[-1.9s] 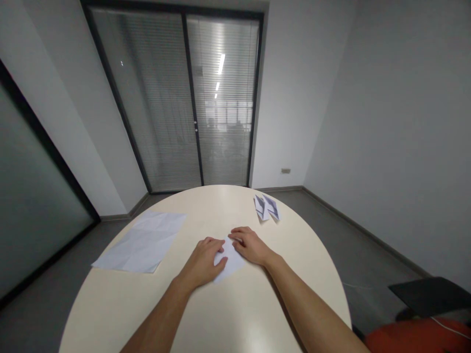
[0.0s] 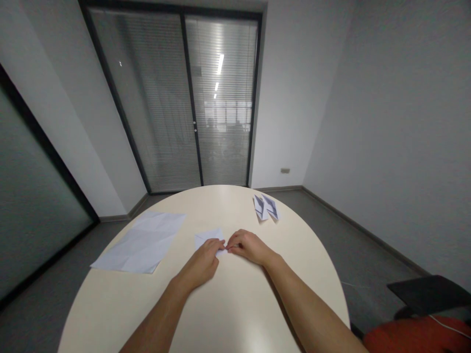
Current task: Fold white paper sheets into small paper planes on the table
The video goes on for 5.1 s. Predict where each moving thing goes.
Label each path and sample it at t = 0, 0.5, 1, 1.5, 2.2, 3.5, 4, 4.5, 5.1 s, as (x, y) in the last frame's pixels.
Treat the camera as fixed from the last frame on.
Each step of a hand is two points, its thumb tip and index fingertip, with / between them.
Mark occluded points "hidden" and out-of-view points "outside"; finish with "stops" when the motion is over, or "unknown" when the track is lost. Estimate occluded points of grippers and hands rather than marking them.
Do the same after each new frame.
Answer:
white folded paper boat: (214, 244) (214, 244) (215, 241) (220, 241) (220, 237) (222, 238) (223, 251) stops
left hand: (211, 259)/(226, 250) (218, 255)/(222, 253) (219, 249)/(222, 251) (221, 246)/(225, 248) (207, 238)/(210, 236) (206, 233)/(206, 234) (206, 244)/(208, 248) (216, 251)/(224, 242) (211, 248)/(221, 241)
right hand: (228, 251)/(225, 251) (226, 249)/(225, 251) (226, 243)/(225, 246) (231, 244)/(226, 243) (234, 239)/(231, 240) (236, 229)/(232, 229) (237, 239)/(234, 240) (236, 243)/(233, 238) (234, 244)/(229, 245)

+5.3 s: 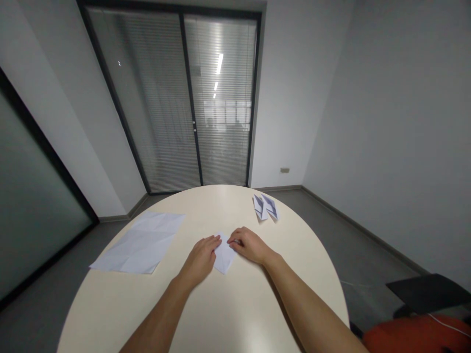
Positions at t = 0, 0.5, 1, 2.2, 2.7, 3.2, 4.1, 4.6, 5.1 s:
white folded paper boat: (223, 253) (224, 254) (219, 251) (221, 242) stops
left hand: (211, 252)/(224, 241) (215, 251)/(224, 244) (210, 247)/(218, 240) (223, 258)/(227, 254) (223, 256)/(228, 253) (224, 254)/(228, 254) (219, 248)/(221, 251) (217, 244)/(220, 247) (217, 241)/(217, 248)
right hand: (232, 245)/(227, 244) (231, 244)/(226, 245) (231, 258)/(222, 253) (234, 251)/(228, 252) (232, 257)/(227, 251) (229, 261)/(226, 252) (227, 245)/(228, 248) (229, 244)/(226, 245) (231, 238)/(225, 239)

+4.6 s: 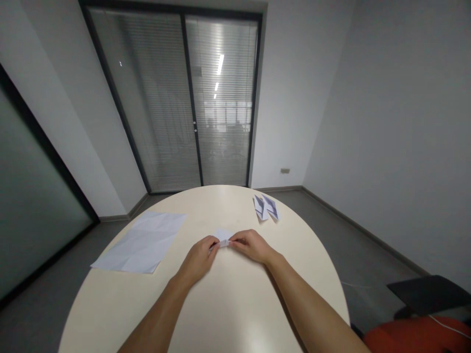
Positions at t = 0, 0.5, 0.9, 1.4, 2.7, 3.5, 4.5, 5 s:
left hand: (219, 244)/(221, 247) (218, 242)/(218, 248) (215, 243)/(217, 239) (212, 246)/(215, 234) (218, 251)/(223, 241) stops
right hand: (230, 244)/(227, 246) (232, 238)/(226, 240) (233, 238)/(226, 234) (234, 240)/(226, 231) (230, 245)/(226, 242) (238, 240)/(229, 231) (230, 248)/(231, 239) (230, 250)/(230, 241)

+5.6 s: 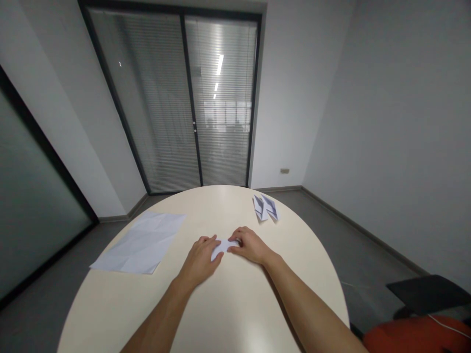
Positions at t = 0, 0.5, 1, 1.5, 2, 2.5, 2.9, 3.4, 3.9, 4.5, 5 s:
left hand: (220, 251)/(222, 243) (217, 245)/(220, 236) (212, 237)/(212, 231) (216, 242)/(222, 235) (220, 251)/(227, 245) (223, 254)/(228, 251) (223, 254)/(225, 243) (220, 251)/(222, 240) (219, 249)/(222, 238) (220, 250)/(225, 250) (222, 254)/(226, 239)
right hand: (228, 250)/(228, 242) (229, 243)/(229, 244) (230, 239)/(235, 249) (230, 240)/(229, 236) (230, 237)/(228, 240) (230, 243)/(228, 240) (229, 248)/(224, 242) (227, 254)/(223, 242) (226, 255)/(221, 236) (228, 254)/(224, 252) (227, 255)/(220, 241)

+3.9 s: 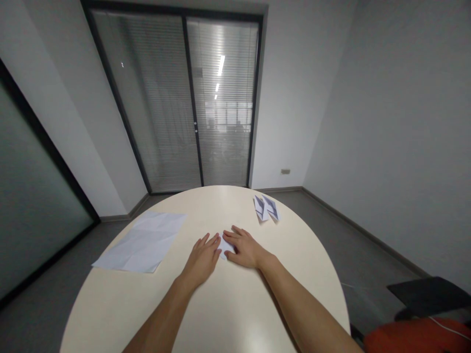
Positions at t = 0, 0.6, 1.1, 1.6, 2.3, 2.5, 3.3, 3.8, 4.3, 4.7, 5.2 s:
white folded paper boat: (223, 247) (223, 248) (225, 250) (225, 250) (224, 247) (224, 247) (223, 241) (223, 241) (223, 241) (223, 243) (221, 236)
left hand: (219, 249)/(222, 238) (220, 251)/(225, 250) (223, 254)/(226, 239) (221, 256)/(227, 252) (222, 257)/(223, 250) (222, 257)/(223, 250) (217, 241)/(222, 231) (219, 238)/(222, 238) (219, 237)/(223, 237) (213, 235)/(217, 236) (204, 232)/(205, 231)
right hand: (226, 255)/(221, 237) (228, 254)/(224, 252) (227, 255)/(220, 241) (230, 245)/(224, 242) (227, 255)/(226, 238) (231, 245)/(227, 239) (229, 239)/(226, 231) (228, 237)/(224, 235) (229, 235)/(225, 236) (232, 232)/(229, 232) (238, 227)/(236, 226)

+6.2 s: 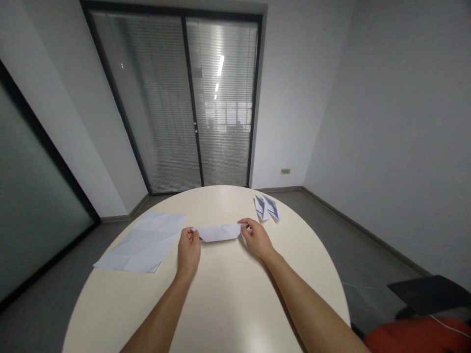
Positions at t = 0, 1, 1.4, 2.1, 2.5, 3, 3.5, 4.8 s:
white folded paper boat: (220, 232) (223, 239) (224, 239) (225, 240) (224, 240) (224, 239) (225, 236) (244, 215)
left hand: (197, 229)/(196, 230) (227, 252)/(223, 238) (227, 254)/(226, 238) (220, 247)/(224, 241) (217, 246)/(219, 240) (216, 246)/(216, 234) (212, 241)/(216, 239) (208, 244)/(208, 230)
right hand: (243, 227)/(238, 223) (238, 231)/(234, 227) (232, 243)/(225, 238) (232, 245)/(229, 235) (234, 242)/(232, 234) (235, 243)/(236, 233) (239, 232)/(237, 232) (251, 228)/(247, 228)

